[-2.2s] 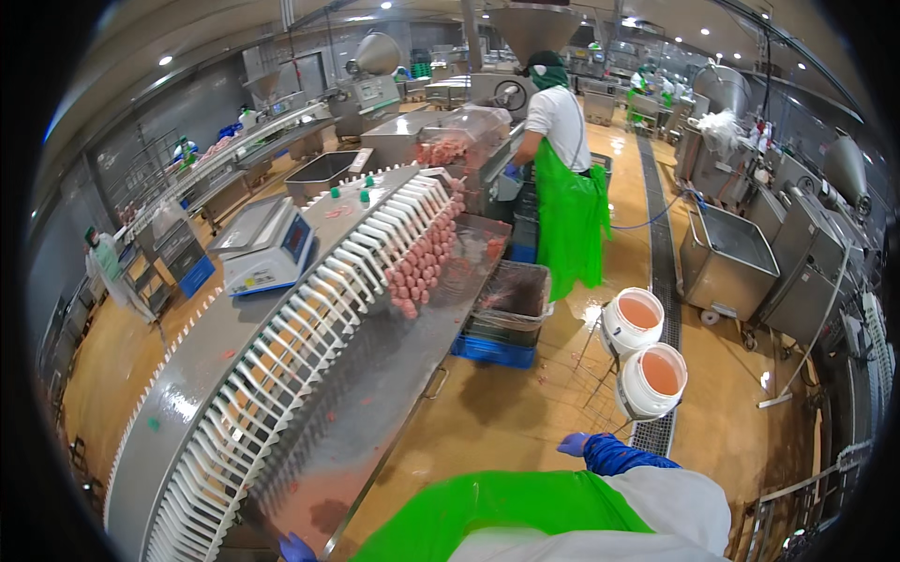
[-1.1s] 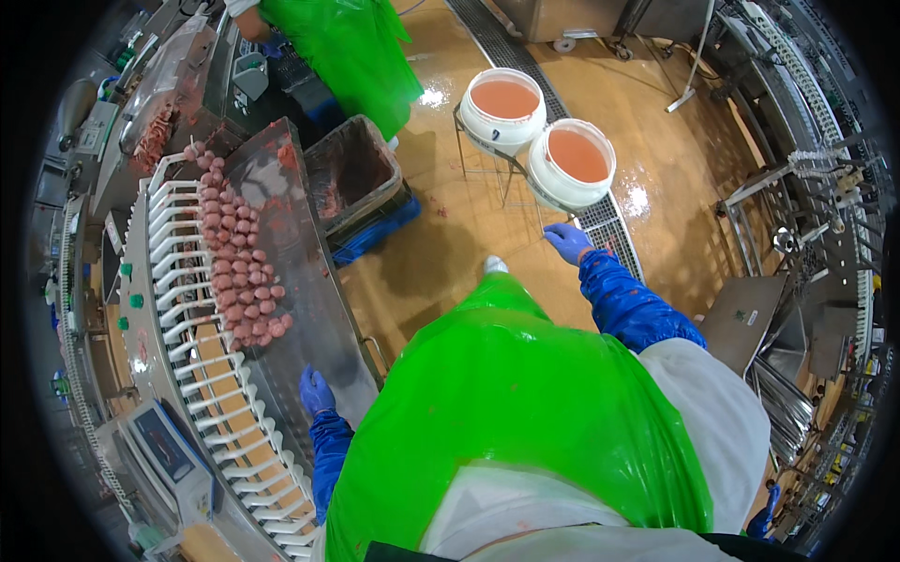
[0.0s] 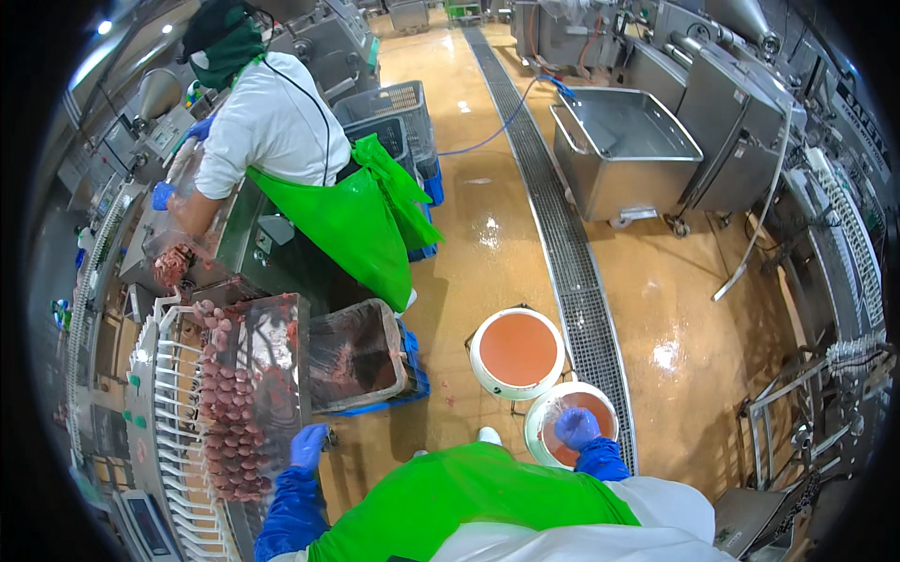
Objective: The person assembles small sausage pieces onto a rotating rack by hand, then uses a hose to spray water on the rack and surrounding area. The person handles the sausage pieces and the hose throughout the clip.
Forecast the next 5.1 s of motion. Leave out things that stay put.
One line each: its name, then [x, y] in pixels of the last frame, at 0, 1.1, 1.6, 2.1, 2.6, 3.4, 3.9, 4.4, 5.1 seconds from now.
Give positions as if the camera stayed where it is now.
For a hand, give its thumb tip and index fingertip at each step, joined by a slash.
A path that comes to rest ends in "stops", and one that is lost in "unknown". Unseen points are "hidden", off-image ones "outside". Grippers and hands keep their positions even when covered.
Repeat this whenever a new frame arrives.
left hand: [319, 429]/[324, 429] [280, 500]/[285, 498] [255, 515]/[258, 508] [136, 427]/[128, 435] [141, 406]/[133, 420] stops
right hand: [574, 411]/[569, 413] [438, 384]/[452, 383] [352, 359]/[355, 355] [293, 334]/[287, 331] [298, 339]/[298, 335] stops

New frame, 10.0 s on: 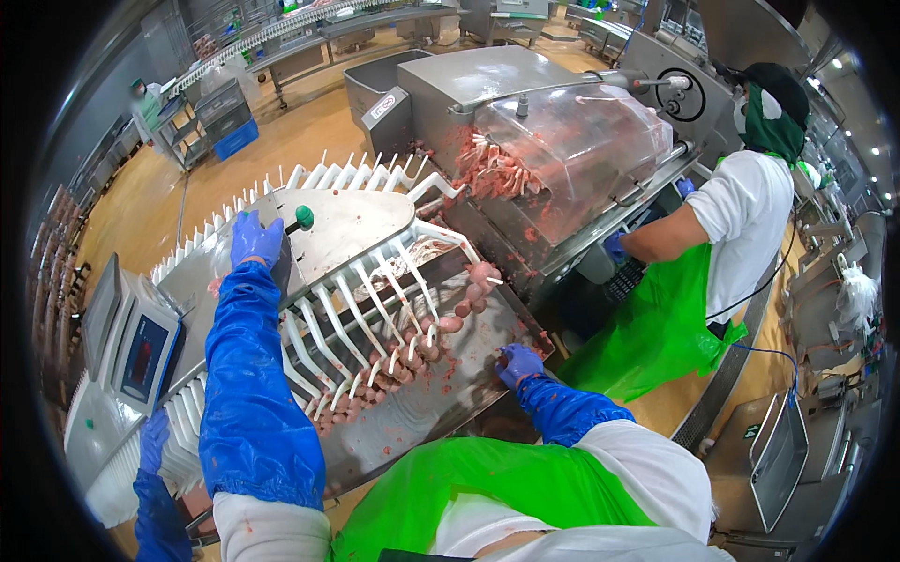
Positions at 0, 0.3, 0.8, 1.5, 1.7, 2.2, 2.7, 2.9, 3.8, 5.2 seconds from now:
string of linked pink sausages: [401, 365] [401, 365] [401, 365] [401, 365] [401, 365] [455, 310] [439, 356] [433, 369] [363, 448] [418, 402]
right hand: [500, 364]/[507, 352] [500, 361]/[507, 350] [499, 358]/[505, 342] [504, 300]/[506, 292] [501, 304]/[505, 294] [463, 308]/[479, 280] [431, 404]/[434, 402] [431, 425]/[437, 421] [465, 416]/[454, 399] [437, 431]/[431, 395]

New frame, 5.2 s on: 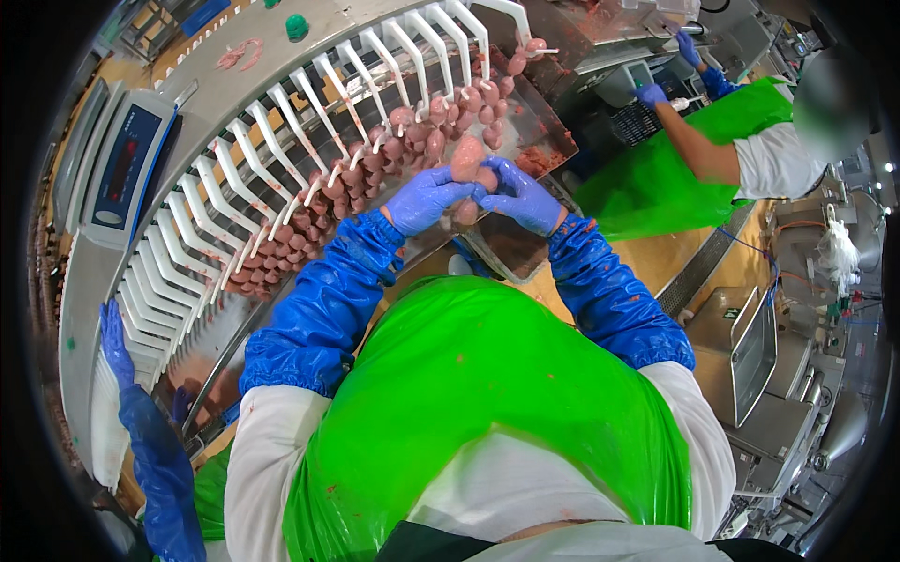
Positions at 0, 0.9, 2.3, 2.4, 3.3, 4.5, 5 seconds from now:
string of linked pink sausages: [464, 166] [434, 174] [320, 211] [323, 210] [327, 208] [327, 208] [377, 175]
left hand: [474, 192]/[485, 184] [427, 190]/[434, 178] [366, 293]/[347, 283] [355, 319]/[337, 312] [310, 384]/[306, 380] [217, 307]/[222, 297] [271, 326]/[272, 316]
right hand: [487, 198]/[477, 159] [492, 201]/[469, 176] [376, 189]/[358, 165] [376, 190]/[357, 167] [491, 187]/[494, 165] [525, 252]/[533, 225] [480, 114]/[483, 103]

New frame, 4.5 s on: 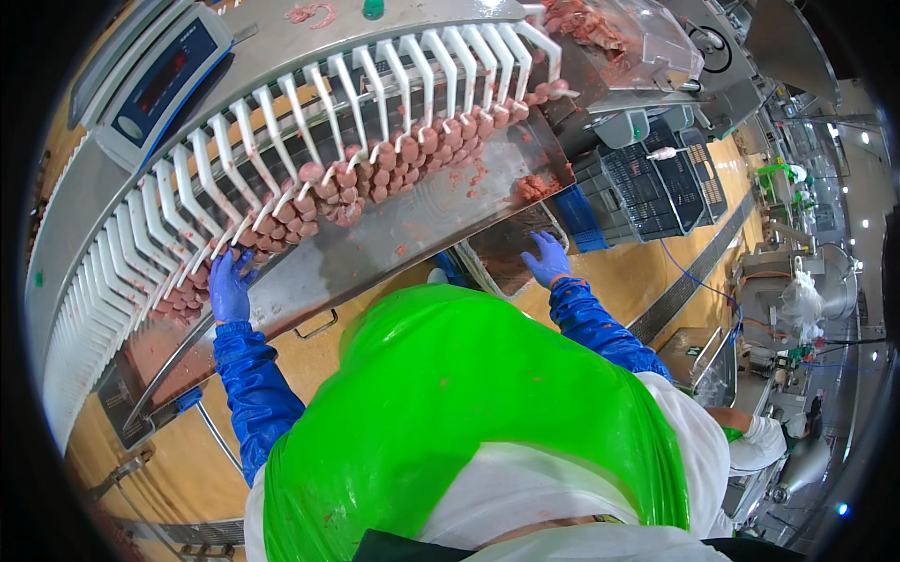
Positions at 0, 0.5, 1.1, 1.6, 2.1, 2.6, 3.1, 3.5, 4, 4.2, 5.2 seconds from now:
string of linked pink sausages: [359, 183] [416, 159] [452, 142] [448, 142] [446, 140] [435, 158] [413, 161] [385, 169] [400, 162] [398, 169] [337, 209]
left hand: [226, 254]/[232, 246] [274, 287]/[275, 278] [310, 323]/[310, 318] [321, 348]/[320, 344] [325, 373]/[324, 375] [334, 379]/[329, 381] [331, 356]/[326, 357] [281, 427]/[282, 426] [256, 396]/[256, 389] [249, 347]/[247, 331] [397, 257]/[393, 250]
right hand: [525, 255]/[534, 232] [509, 128]/[511, 120] [502, 138]/[502, 126] [509, 127]/[509, 124] [541, 95]/[543, 83] [515, 131]/[512, 127] [504, 142]/[498, 144] [493, 108]/[515, 89] [462, 153]/[455, 162] [461, 172]/[455, 181] [402, 268]/[389, 243]

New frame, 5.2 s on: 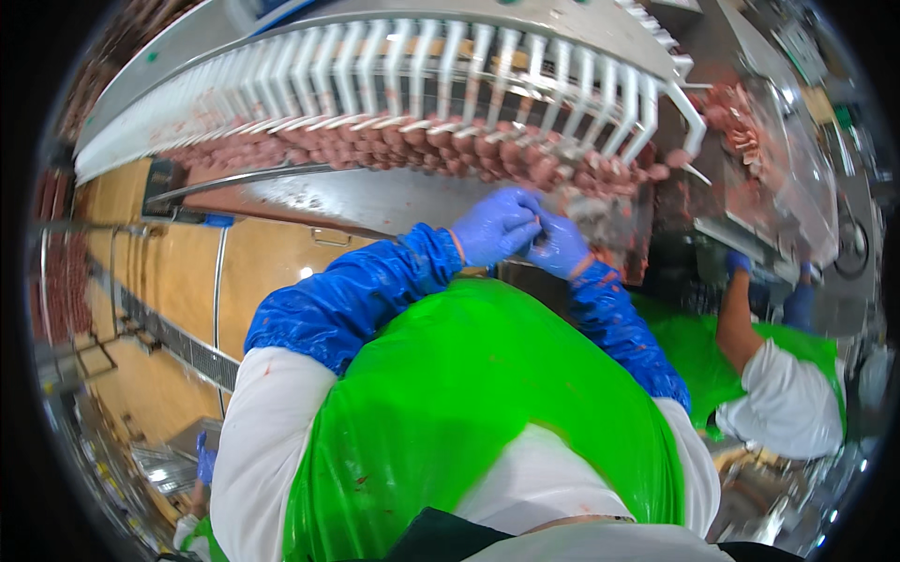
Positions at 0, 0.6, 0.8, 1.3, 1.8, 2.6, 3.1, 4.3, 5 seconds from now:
string of linked pink sausages: [506, 169] [529, 195] [510, 178] [486, 184] [495, 185] [486, 181] [501, 191] [466, 211] [490, 198]
left hand: [533, 229]/[533, 223] [499, 244]/[501, 248] [475, 220]/[488, 228] [450, 246]/[440, 258] [488, 227]/[475, 213] [473, 226]/[467, 215] [492, 238]/[503, 214] [422, 262]/[432, 261] [483, 144]/[504, 157]
right hand: [522, 242]/[524, 220] [527, 237]/[524, 231] [540, 205]/[540, 202] [505, 193]/[496, 192] [492, 217]/[481, 219] [515, 203]/[509, 200] [503, 222]/[508, 213] [482, 217]/[468, 209] [486, 267]/[479, 274]

